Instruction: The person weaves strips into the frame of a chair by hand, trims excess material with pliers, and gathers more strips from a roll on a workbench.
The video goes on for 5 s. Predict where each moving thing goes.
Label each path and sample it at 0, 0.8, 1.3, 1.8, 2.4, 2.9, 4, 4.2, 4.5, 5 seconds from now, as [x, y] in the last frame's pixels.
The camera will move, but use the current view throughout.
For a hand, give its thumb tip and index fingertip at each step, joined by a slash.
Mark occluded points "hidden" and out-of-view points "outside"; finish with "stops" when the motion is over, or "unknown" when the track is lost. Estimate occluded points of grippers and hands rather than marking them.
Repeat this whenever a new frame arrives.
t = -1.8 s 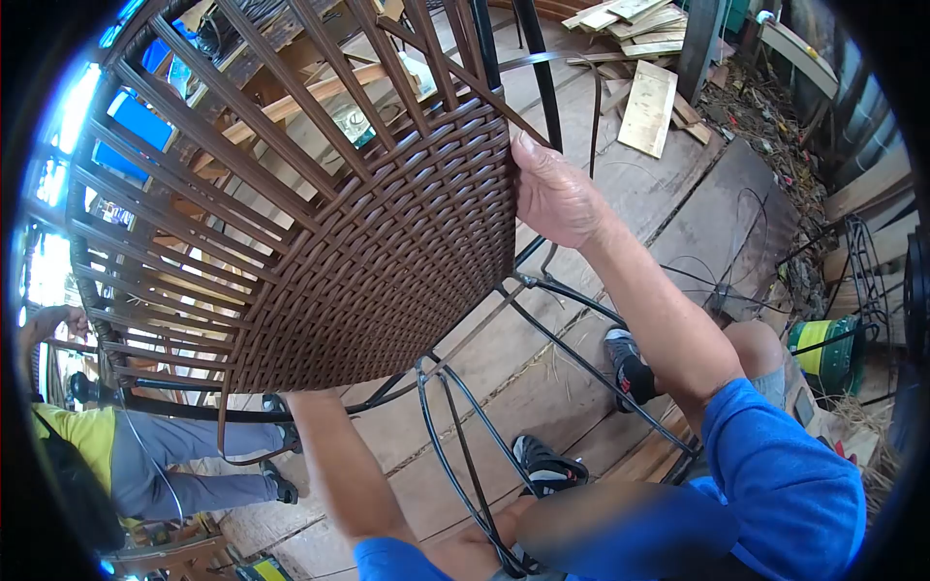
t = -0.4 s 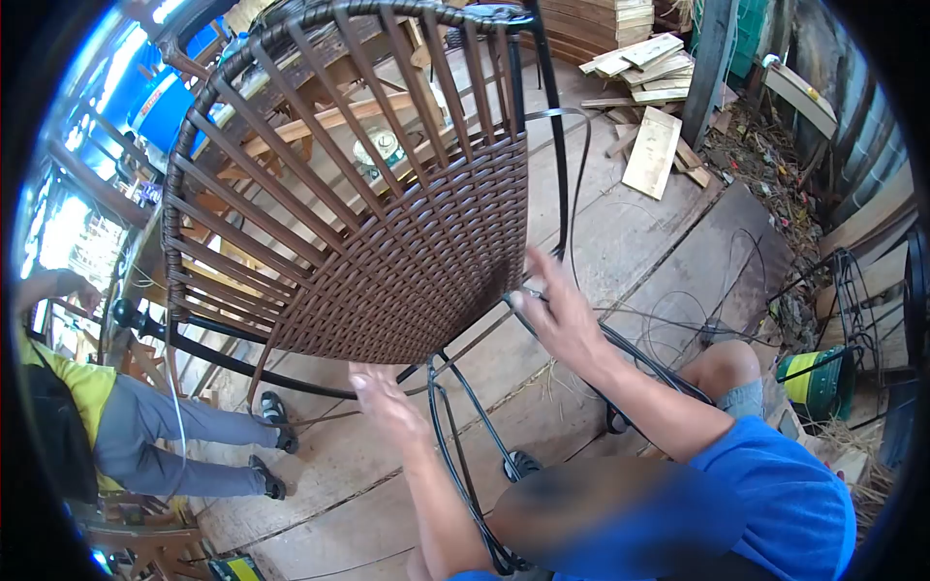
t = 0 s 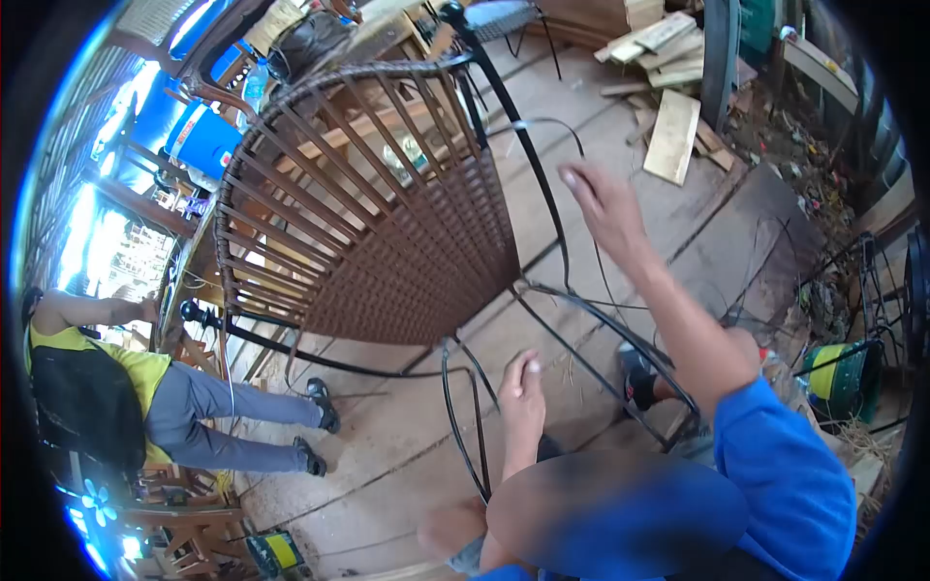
long brown weaving strip: [596, 247] [627, 315] [645, 272] [646, 269] [558, 163] [489, 135] [488, 117] [453, 120] [408, 138] [360, 171]
left hand: [528, 365]/[528, 353] [562, 461]/[559, 451] [673, 287]/[663, 258] [630, 383]/[615, 387] [456, 193]/[447, 173] [440, 146]/[425, 133] [383, 183]/[357, 197] [351, 212]/[325, 225] [323, 241]/[299, 258] [296, 276]/[280, 288]
right hand: [571, 183]/[567, 177] [641, 309]/[640, 306] [669, 259]/[671, 267] [689, 292]/[672, 272] [598, 183]/[590, 178] [519, 144]/[514, 137] [580, 108]/[571, 101] [553, 90]/[548, 84] [524, 91]/[523, 82] [503, 79]/[506, 71]

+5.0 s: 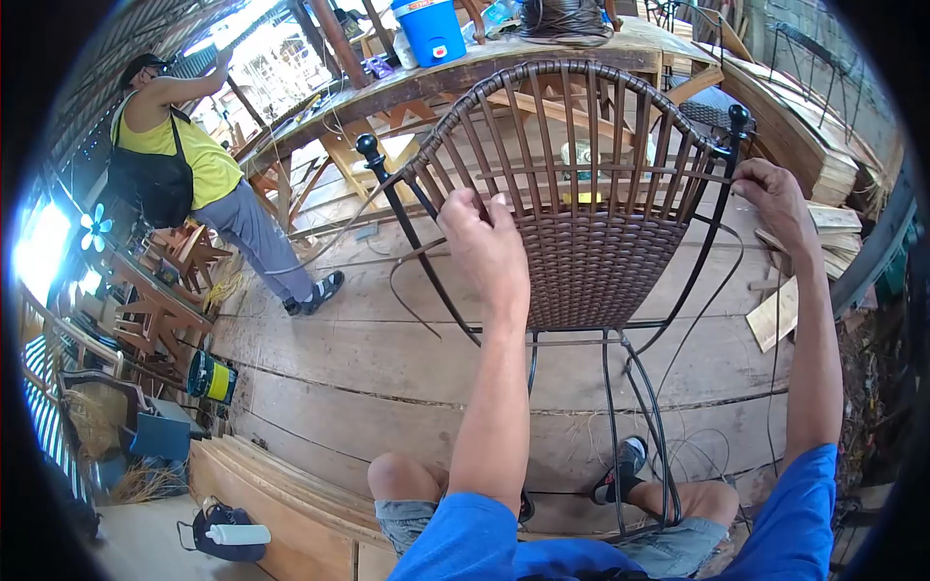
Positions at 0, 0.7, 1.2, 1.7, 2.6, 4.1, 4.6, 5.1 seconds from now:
long brown weaving strip: [618, 168] [556, 169] [514, 174] [288, 373] [333, 306] [313, 324] [357, 272] [467, 236]
left hand: [496, 195]/[471, 192] [459, 206]/[433, 208] [415, 212]/[395, 207] [209, 471]/[209, 454] [266, 327]/[294, 292] [313, 300]/[330, 278] [221, 408]/[231, 400] [425, 373]/[424, 359]
right hand: [739, 189]/[743, 185] [746, 178]/[753, 178] [689, 163]/[697, 157] [377, 260]/[372, 227] [220, 482]/[214, 471] [188, 492]/[183, 465] [428, 342]/[431, 299] [727, 310]/[739, 294]

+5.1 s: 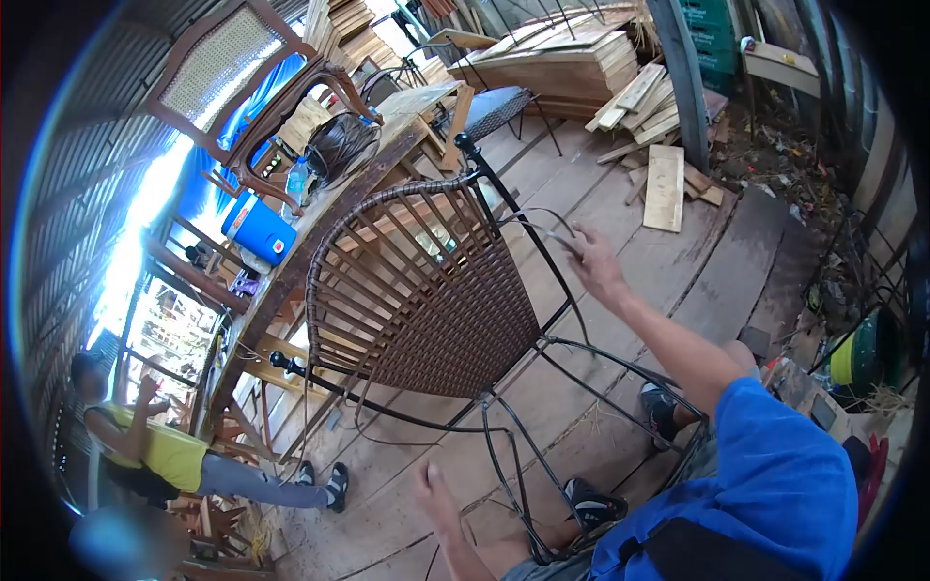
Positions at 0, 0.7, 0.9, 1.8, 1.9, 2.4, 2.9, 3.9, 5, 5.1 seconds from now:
metal chair frame with brown woven backrest: [472, 337] [472, 337] [472, 337] [470, 341] [474, 341] [472, 344] [473, 344] [478, 342] [463, 356] [467, 359]
long brown weaving strip: [375, 370] [375, 343] [355, 356] [409, 307] [410, 311] [415, 293] [364, 371] [355, 389] [353, 413] [359, 390]
left hand: [429, 473]/[422, 466] [312, 420]/[310, 421] [287, 476]/[272, 475] [366, 373]/[379, 363] [366, 372]/[380, 364] [364, 373]/[367, 358] [351, 390]/[339, 384] [304, 464]/[304, 467] [370, 449]/[359, 442] [362, 401]/[353, 399]
right hand: [578, 256]/[574, 239] [567, 201]/[579, 212] [528, 229]/[529, 227] [503, 227]/[510, 228] [499, 226]/[505, 225] [512, 226]/[507, 232] [509, 229]/[505, 232] [493, 234]/[491, 239] [414, 347]/[396, 335] [392, 357]/[371, 351]

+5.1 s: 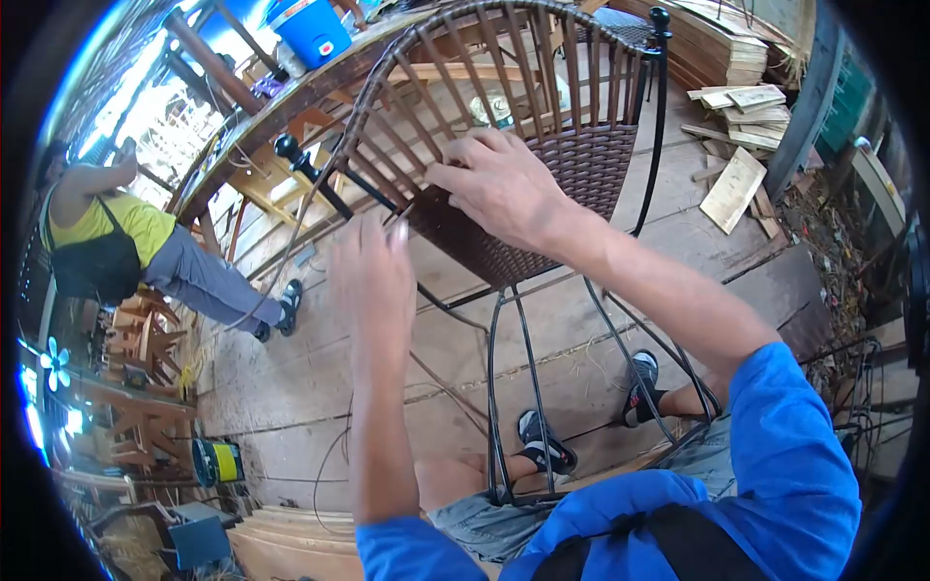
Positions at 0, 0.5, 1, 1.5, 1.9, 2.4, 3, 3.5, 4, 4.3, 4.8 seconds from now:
metal chair frame with brown woven backrest: [523, 240] [535, 232] [544, 215] [571, 161] [599, 154] [595, 135] [556, 147] [519, 152] [514, 152] [516, 150] [524, 150]
long brown weaving strip: [400, 221] [403, 335] [423, 345] [434, 240] stops
left hand: [393, 239]/[380, 232] [395, 216]/[383, 228] [392, 175]/[378, 184] [513, 153]/[500, 128] [573, 156]/[565, 123] [575, 120]/[564, 101] [605, 242]/[592, 243] [580, 406]/[565, 393] [581, 399]/[561, 393] stops
right hand: [464, 193]/[441, 174] [520, 236]/[499, 201] [694, 386]/[702, 364] [691, 299]/[697, 284] [694, 294]/[698, 277] [696, 293]/[699, 278] [695, 290]/[694, 279] [596, 163]/[590, 156] [567, 159]/[566, 139] stops

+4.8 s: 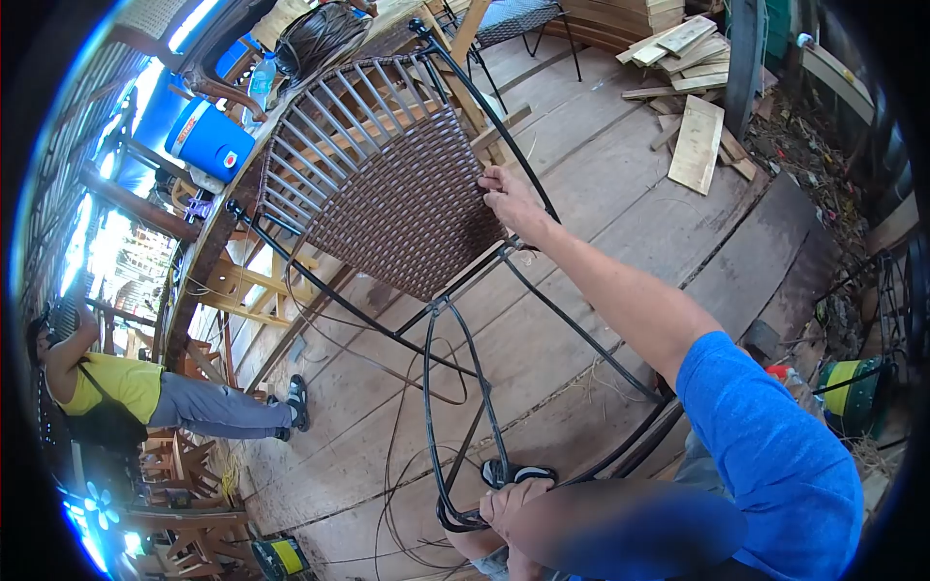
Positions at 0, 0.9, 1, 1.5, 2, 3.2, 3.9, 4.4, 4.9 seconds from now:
metal chair frame with brown woven backrest: [429, 232] [412, 255] [416, 254] [411, 257] stops
left hand: [569, 489]/[548, 485] [338, 301]/[351, 294] [334, 288]/[351, 279] [347, 265]/[360, 250] [387, 274]/[386, 260] [383, 277]/[387, 267] [385, 276]/[389, 266] [429, 353]/[426, 350] [428, 360]/[438, 370]
right hand: [489, 200]/[483, 175] [459, 239]/[474, 235] [418, 250]/[434, 245] [344, 257]/[357, 240] [344, 251]/[354, 234] [325, 242]/[338, 218] [323, 239]/[334, 227] [343, 236]/[363, 215] [340, 239]/[353, 231]

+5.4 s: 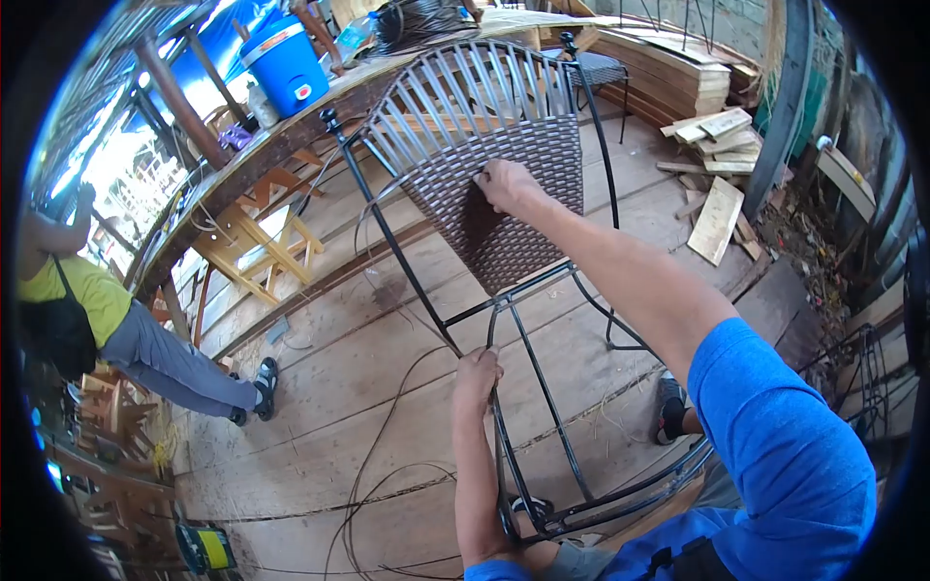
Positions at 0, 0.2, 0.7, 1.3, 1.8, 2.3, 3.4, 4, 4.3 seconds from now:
left hand: [495, 350]/[499, 361] [496, 348]/[501, 357] [495, 349]/[502, 358] [504, 333]/[495, 345] [504, 217]/[477, 199] [505, 217]/[474, 199] [515, 259]/[489, 239] [532, 201]/[505, 180] [524, 203]/[501, 183]
right hand: [474, 177]/[488, 185] [450, 176]/[463, 180] [444, 175]/[447, 176] [619, 274]/[627, 270] [629, 276]/[626, 280] stops

